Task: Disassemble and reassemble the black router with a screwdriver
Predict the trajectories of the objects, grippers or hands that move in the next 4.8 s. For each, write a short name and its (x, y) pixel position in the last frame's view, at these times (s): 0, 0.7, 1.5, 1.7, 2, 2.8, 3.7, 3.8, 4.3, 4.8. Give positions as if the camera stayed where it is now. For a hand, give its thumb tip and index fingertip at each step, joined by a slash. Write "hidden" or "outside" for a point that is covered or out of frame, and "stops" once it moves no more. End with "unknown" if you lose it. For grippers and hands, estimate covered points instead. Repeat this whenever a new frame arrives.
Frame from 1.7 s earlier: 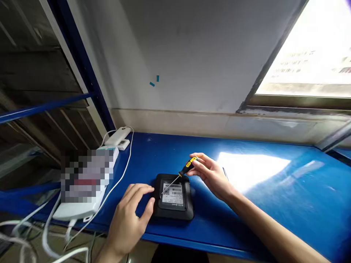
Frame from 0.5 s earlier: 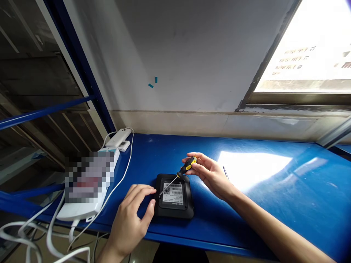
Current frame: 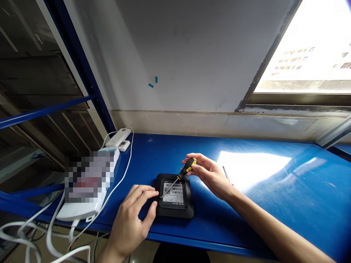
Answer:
black router: (174, 196) (174, 196) (174, 195) (174, 195) (174, 195) (174, 195) (175, 196) (175, 196) (174, 196) (170, 188)
black and yellow screwdriver: (180, 175) (191, 165) (199, 162) stops
left hand: (153, 200)/(159, 196) (158, 206)/(164, 200) (159, 206)/(163, 200) (160, 207)/(163, 200) (160, 207)/(163, 199) (160, 208)/(162, 200) (167, 213)/(163, 200) (167, 214)/(163, 200) (164, 214)/(163, 183) (165, 203)/(158, 177)
right hand: (193, 164)/(187, 157) (204, 151)/(201, 147) (209, 150)/(210, 143) (208, 151)/(210, 143) (211, 151)/(210, 143) (216, 148)/(208, 139) (212, 149)/(207, 141) (215, 149)/(208, 138) (211, 148)/(208, 139) (209, 147)/(209, 140)

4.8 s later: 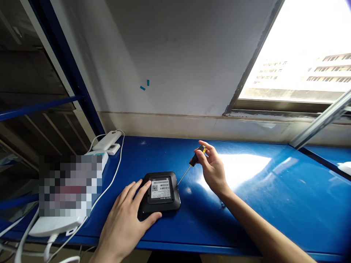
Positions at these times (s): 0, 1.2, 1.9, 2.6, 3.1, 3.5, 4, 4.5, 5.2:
black router: (161, 192) (162, 191) (162, 192) (161, 191) (161, 195) (164, 196) (169, 195) stops
black and yellow screwdriver: (191, 164) (187, 175) (187, 174) (187, 174) (184, 177) (183, 172) (177, 178) (177, 179) (174, 177)
left hand: (155, 207)/(149, 181) (154, 208)/(147, 182) (155, 207)/(148, 182) (155, 207)/(148, 181) (157, 210)/(147, 188) (158, 218)/(150, 199) (155, 216)/(156, 196) (153, 214)/(157, 201) (154, 214)/(157, 200)
right hand: (199, 150)/(199, 143) (192, 160)/(189, 149) (198, 158)/(190, 148) (191, 159)/(190, 152) (187, 161)/(186, 154) (191, 156)/(190, 151) (186, 166)/(186, 158) (186, 168)/(186, 159) (187, 167)/(183, 153)

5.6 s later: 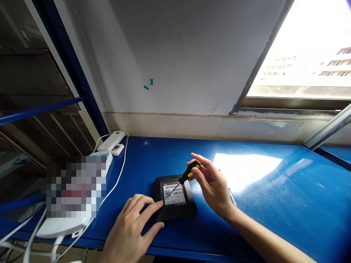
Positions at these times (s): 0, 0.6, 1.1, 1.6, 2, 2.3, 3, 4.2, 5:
black and yellow screwdriver: (182, 181) (183, 181) (184, 182) (183, 181) (183, 180) (199, 167) (198, 183) (202, 184) (200, 164)
right hand: (195, 169)/(192, 156) (193, 169)/(189, 158) (195, 168)/(190, 158) (196, 166)/(189, 156) (191, 168)/(187, 156) (205, 153)/(204, 146) (199, 157)/(201, 157) (192, 178)/(191, 166) (203, 157)/(214, 147)

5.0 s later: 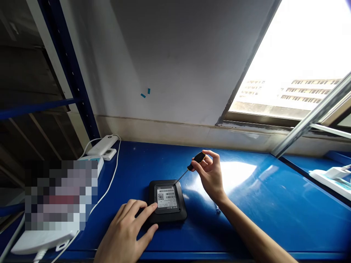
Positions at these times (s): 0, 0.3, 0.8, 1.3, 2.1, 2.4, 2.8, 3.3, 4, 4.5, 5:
black and yellow screwdriver: (190, 168) (190, 167) (191, 167) (190, 168) (190, 167) (191, 168) (190, 167) (189, 179) stops
right hand: (193, 162)/(202, 153) (194, 162)/(203, 153) (200, 157)/(201, 152) (203, 156)/(199, 151) (200, 157)/(198, 149) (201, 157)/(199, 149) (198, 157)/(199, 149) (191, 164)/(192, 155) (191, 166)/(193, 157) (194, 165)/(193, 159) (194, 164)/(191, 157)

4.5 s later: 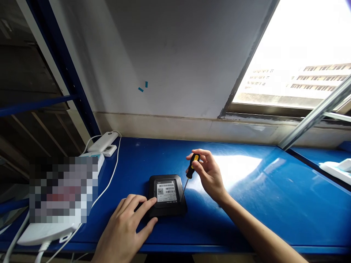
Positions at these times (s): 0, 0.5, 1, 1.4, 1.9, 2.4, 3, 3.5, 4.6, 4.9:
black and yellow screwdriver: (189, 175) (190, 176) (190, 175) (189, 175) (189, 175) (178, 172) (177, 180) (176, 179) (173, 178) (173, 176)
right hand: (194, 159)/(194, 154) (194, 158)/(191, 151) (196, 156)/(191, 150) (195, 156)/(191, 151) (192, 159)/(190, 149) (190, 159)/(188, 153) (181, 170)/(180, 168) (180, 169)/(183, 159) (185, 165)/(182, 159) (185, 165)/(182, 156)

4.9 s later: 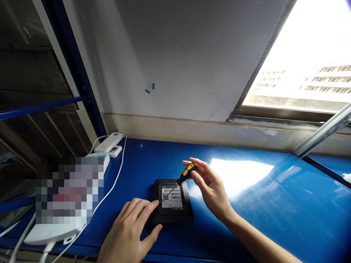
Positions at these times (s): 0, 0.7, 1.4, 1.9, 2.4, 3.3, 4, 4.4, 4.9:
black and yellow screwdriver: (179, 182) (179, 183) (201, 172) (201, 187) stops
blue-handled screwdriver: (226, 199) (226, 199) (226, 199) (226, 199) (226, 199) (207, 193) (202, 198) stops
right hand: (193, 170)/(189, 160) (191, 172)/(190, 162) (203, 158)/(204, 146) (202, 163)/(203, 161) (243, 206)/(217, 200) (213, 190)/(212, 175) (210, 197)/(205, 186) stops

